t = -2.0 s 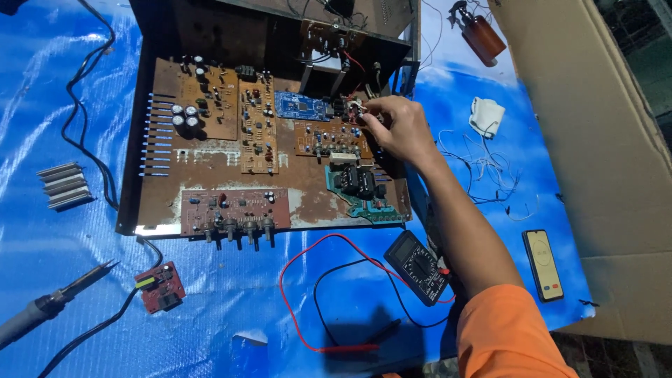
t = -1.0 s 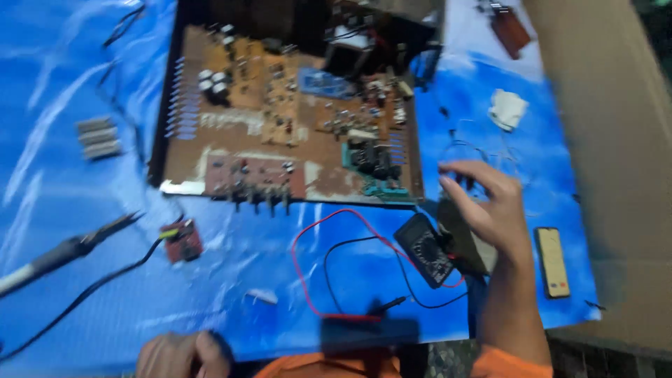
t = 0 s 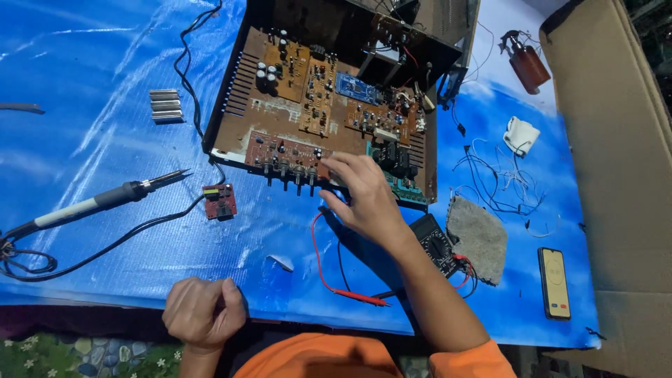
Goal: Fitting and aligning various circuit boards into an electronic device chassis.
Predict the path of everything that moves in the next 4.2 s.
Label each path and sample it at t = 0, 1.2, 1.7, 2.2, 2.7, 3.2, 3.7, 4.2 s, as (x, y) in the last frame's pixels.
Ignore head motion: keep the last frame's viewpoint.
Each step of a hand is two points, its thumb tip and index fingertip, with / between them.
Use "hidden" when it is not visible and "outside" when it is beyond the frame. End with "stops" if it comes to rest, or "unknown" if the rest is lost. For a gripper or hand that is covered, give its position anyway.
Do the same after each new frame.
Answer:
finned aluminium heat sink: (166, 105) hidden (177, 85) (293, 111) (278, 110) (257, 137) hidden hidden
small red circuit board with yellow transformer: (219, 202) (219, 202) (219, 202) (219, 202) (219, 202) (219, 202) (219, 202) (228, 217)
right hand: (323, 195)/(325, 161) (148, 129)/(123, 75) (158, 97)/(152, 49) (279, 125)/(284, 95) (257, 125)/(262, 93) (241, 137)/(231, 107) (223, 239)/(200, 187) (227, 235)/(202, 188)

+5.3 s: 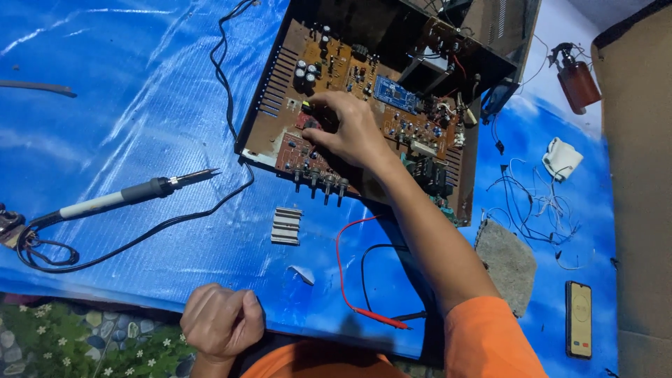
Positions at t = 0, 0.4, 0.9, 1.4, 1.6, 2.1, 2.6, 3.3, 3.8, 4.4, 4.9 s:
small red circuit board with yellow transformer: (310, 117) (311, 113) (324, 122) (327, 198) (328, 194) (316, 220) (338, 228) (342, 212) (336, 204) (337, 234) (333, 234)
reddish circuit board with four knobs: (315, 161) (315, 161) (315, 161) (315, 161) (315, 161) (315, 161) (315, 161) (330, 161) (327, 162) stops
right hand: (308, 131)/(313, 99) (312, 130)/(315, 93) (324, 134)/(328, 103) (334, 217)/(329, 187) (360, 183)/(348, 171) (321, 229)/(319, 206) (351, 221)/(346, 212) (352, 209)/(350, 200) (347, 203)/(345, 196) (346, 227)/(344, 224) (312, 257)/(270, 222)

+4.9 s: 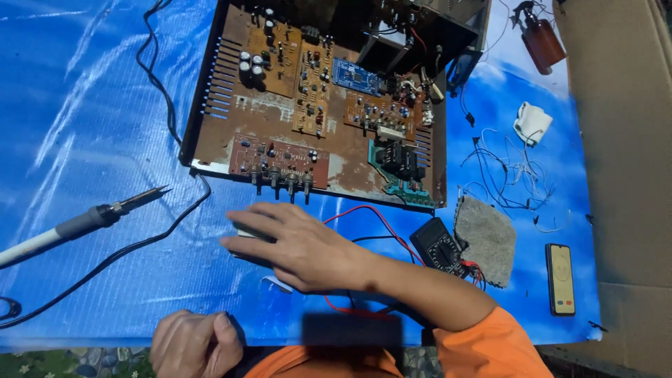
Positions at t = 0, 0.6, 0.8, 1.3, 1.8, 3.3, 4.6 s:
finned aluminium heat sink: (250, 233) (267, 156) (265, 112) stops
small red circuit board with yellow transformer: (298, 239) (293, 240) (293, 240) (293, 240) (293, 240) (347, 146) (366, 145)
right hand: (281, 266)/(226, 239) (256, 168)/(248, 132) (259, 124)/(254, 92) (299, 118)/(298, 86) (311, 260)/(283, 220) (355, 154)/(350, 132) (477, 269)/(501, 239)

